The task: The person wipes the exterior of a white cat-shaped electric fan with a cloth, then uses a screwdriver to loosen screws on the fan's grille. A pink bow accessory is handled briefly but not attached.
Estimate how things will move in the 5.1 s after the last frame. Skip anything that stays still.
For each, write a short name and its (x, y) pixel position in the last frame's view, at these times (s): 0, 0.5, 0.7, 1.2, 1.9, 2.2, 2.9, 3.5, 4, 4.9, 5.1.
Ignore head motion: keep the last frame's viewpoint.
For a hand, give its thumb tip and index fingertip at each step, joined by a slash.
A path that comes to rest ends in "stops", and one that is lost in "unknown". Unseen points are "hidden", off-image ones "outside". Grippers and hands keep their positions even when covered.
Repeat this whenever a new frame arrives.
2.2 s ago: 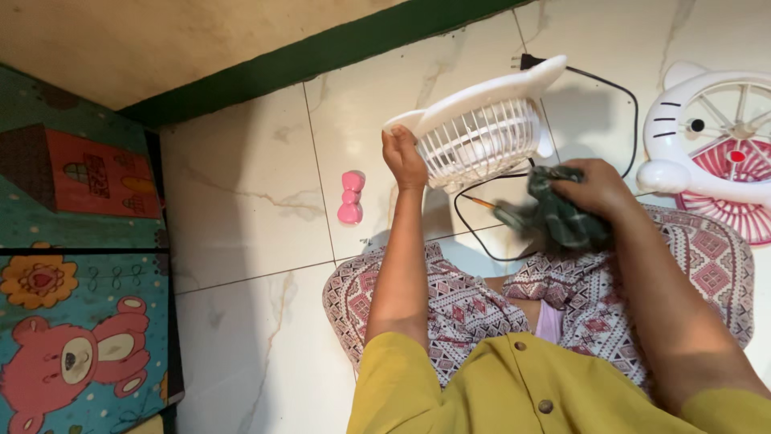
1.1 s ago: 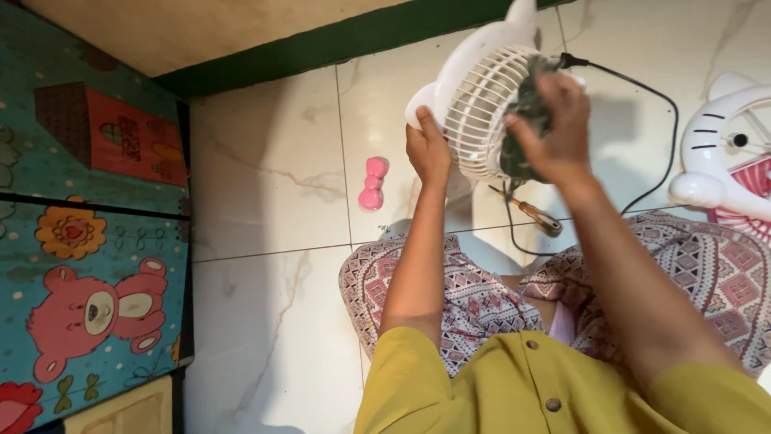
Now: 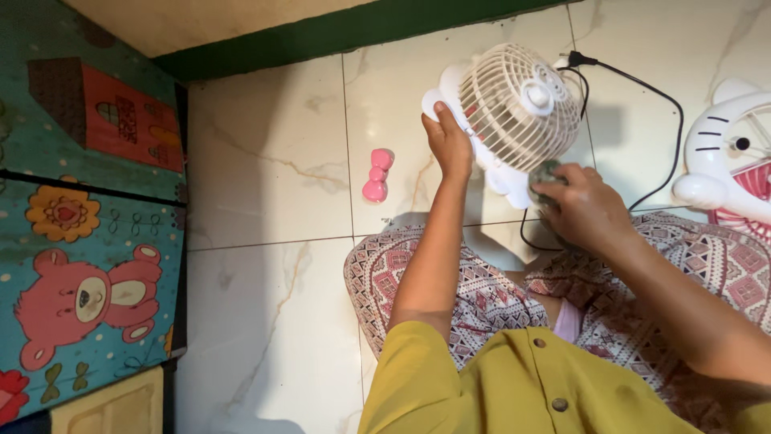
white fan body with rear grille: (506, 115) (515, 116) (513, 116) (515, 123) (531, 128) (536, 111) (577, 143) (566, 135) (548, 127) (555, 135) (548, 138)
dark green plaid cloth: (548, 193) (571, 218) (596, 206) (553, 235) (646, 119) (559, 116) (612, 144) (611, 175) (582, 172) (627, 209) (607, 161)
left hand: (438, 101)/(439, 99) (451, 109)/(452, 104) (459, 104)/(452, 105) (454, 110)/(455, 106) (484, 115)/(487, 107) (515, 132)/(517, 125) (547, 134)/(556, 127) (521, 123)/(527, 116) (497, 113)/(503, 107) (501, 115)/(489, 124) (514, 118)/(503, 126)
right hand: (543, 208)/(533, 187) (570, 201)/(552, 192) (580, 178)/(564, 151) (565, 218)/(545, 190) (641, 68)/(636, 49) (555, 145)/(548, 121) (603, 147)/(604, 129) (597, 171)/(594, 143) (573, 150)/(568, 126) (608, 170)/(597, 151) (596, 129)/(591, 107)

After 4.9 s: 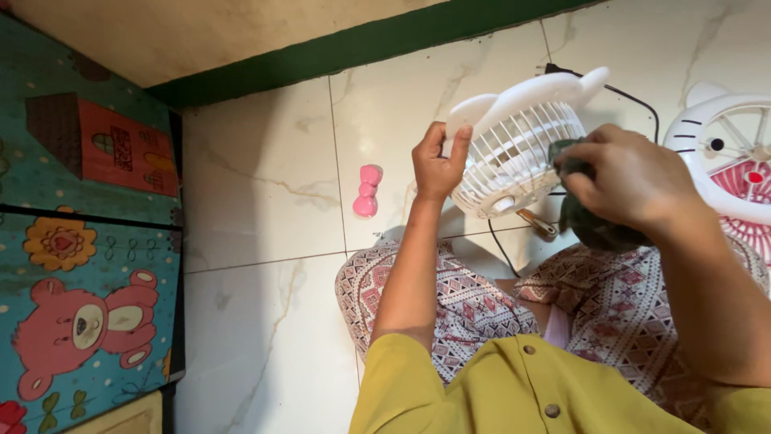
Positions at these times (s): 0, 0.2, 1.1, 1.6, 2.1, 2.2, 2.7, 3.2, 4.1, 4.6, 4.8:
white fan body with rear grille: (520, 145) (514, 149) (520, 153) (519, 143) (516, 142) (518, 143) (507, 138) (503, 138) (510, 134) stops
dark green plaid cloth: (593, 211) (569, 167) (575, 191) (591, 213) (594, 216) (594, 205) (609, 231) (582, 172) (606, 206) (594, 193) (597, 217)
left hand: (468, 130)/(459, 138) (480, 132)/(471, 140) (498, 137)/(485, 144) (473, 130)/(465, 141) (466, 127)/(457, 137) (468, 128)/(459, 139) (454, 125)/(450, 132) stops
right hand: (571, 175)/(560, 158) (554, 138)/(548, 117) (561, 141)/(557, 128) (586, 163)/(573, 155) (582, 180)/(574, 169) (590, 156)/(571, 144) (584, 193)/(577, 183) (566, 138)/(552, 120) (592, 167)/(582, 158) (588, 164)/(573, 149) (592, 173)/(582, 166)

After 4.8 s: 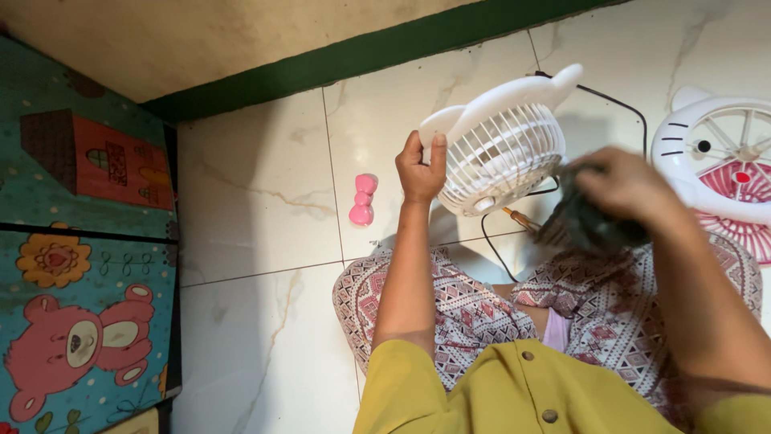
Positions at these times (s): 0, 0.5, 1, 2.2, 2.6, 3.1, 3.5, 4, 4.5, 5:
white fan body with rear grille: (499, 142) (487, 135) (478, 133) (456, 138) (473, 131) (475, 107) (489, 99) (505, 98) (491, 123) (501, 118)
dark green plaid cloth: (588, 219) (569, 195) (533, 149) (495, 116) (557, 160) (517, 155) (510, 142) (502, 127) (509, 108) (558, 146)
left hand: (441, 134)/(438, 138) (424, 131)/(424, 128) (418, 132)/(419, 127) (404, 130)/(411, 137) (422, 127)/(423, 128) (460, 136)/(464, 115) (502, 142)/(480, 112) (476, 145)/(473, 115) (461, 151)/(471, 123) (460, 142)/(469, 115)
right hand: (581, 176)/(572, 169) (568, 168)/(552, 155) (531, 124)/(540, 96) (494, 145)/(489, 123) (565, 132)/(565, 113) (495, 152)/(502, 121) (511, 168)/(506, 141) (496, 169)/(491, 131) (517, 142)/(508, 111) (560, 126)/(555, 103)

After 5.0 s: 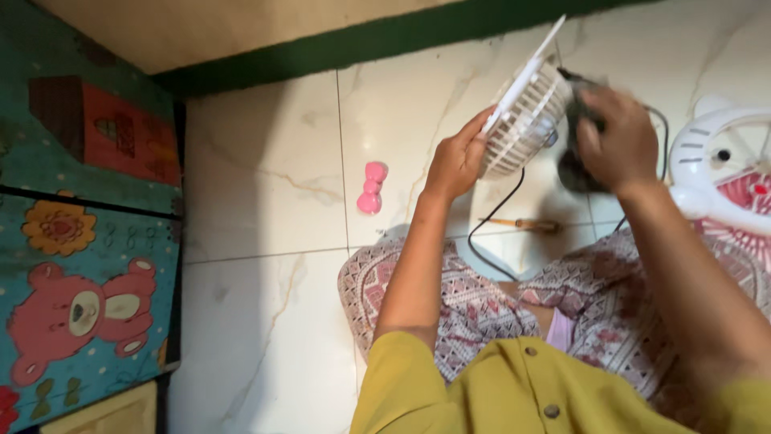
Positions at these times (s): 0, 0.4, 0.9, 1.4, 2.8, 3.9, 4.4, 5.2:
white fan body with rear grille: (524, 115) (519, 114) (526, 123) (506, 136) (529, 127) (527, 113) stops
dark green plaid cloth: (581, 145) (566, 180) (621, 158) (621, 158) (566, 190) (560, 208) stops
white cat-face fan cover: (723, 163) (723, 163) (723, 163) (723, 163) (723, 163) (723, 163) outside (652, 115)
left hand: (481, 136)/(492, 109) (479, 133)/(486, 107) (505, 140)/(494, 114) (568, 149)/(518, 140) (455, 166)/(448, 154) (415, 176)/(381, 152) (410, 169)/(386, 149) (453, 151)/(432, 124)
right hand: (583, 125)/(580, 103) (583, 156)/(573, 135) (561, 193)/(574, 154) (531, 199)/(542, 166) (522, 187)/(517, 171) (570, 185)/(585, 157) (712, 225)/(720, 202) (573, 194)/(572, 189)

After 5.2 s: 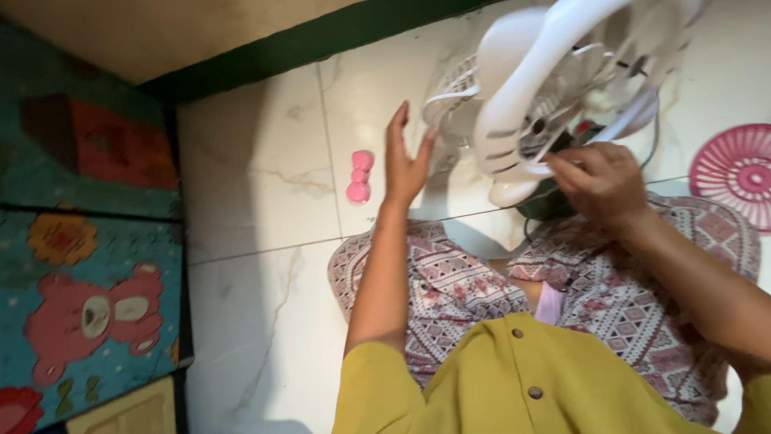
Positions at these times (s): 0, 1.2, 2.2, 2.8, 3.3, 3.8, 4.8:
dark green plaid cloth: (552, 193) (557, 171) (678, 117) stops
white cat-face fan cover: (572, 90) (498, 107) (514, 115) (515, 94) (513, 94) (503, 103) (498, 104)
left hand: (430, 133)/(406, 106) (452, 141)/(417, 109) (448, 141)/(415, 109) (453, 134)/(407, 106) (452, 131)/(417, 106) (452, 133)/(422, 103) (443, 131)/(417, 101)
right hand: (556, 167)/(554, 162) (517, 203)/(512, 178) (550, 144)/(603, 83) (552, 102)/(618, 55) (553, 100)/(613, 57) (554, 111)/(587, 76) (552, 116)/(585, 89)

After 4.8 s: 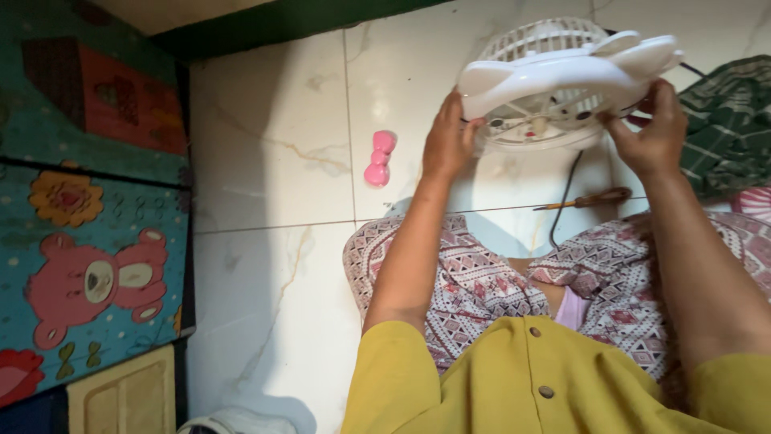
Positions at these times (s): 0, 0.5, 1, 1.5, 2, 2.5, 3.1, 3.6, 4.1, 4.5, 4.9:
white cat-face fan cover: (557, 94) (562, 92) (544, 100) (542, 85) stops
pink plastic bow: (381, 158) (381, 158) (381, 158) (374, 143) (494, 114) (647, 91) (639, 64) (652, 104) (655, 85) (656, 56) (653, 53)
left hand: (481, 119)/(457, 84) (484, 116)/(462, 83) (380, 143)/(363, 133) (383, 163)/(361, 153) (460, 125)/(470, 78) (604, 91)/(640, 45) (612, 80)/(601, 32) (592, 110)/(583, 81) (594, 97)/(587, 58) (619, 71)/(611, 31) (627, 68)/(606, 30)
right hand: (600, 113)/(640, 86) (611, 117)/(634, 86) (607, 124)/(640, 88) (606, 134)/(655, 97) (657, 135)/(711, 100) (642, 116)/(692, 79) (643, 88)/(696, 60) (672, 119)/(731, 107) (666, 111)/(737, 94) (666, 86)/(713, 59) (670, 80)/(701, 51)

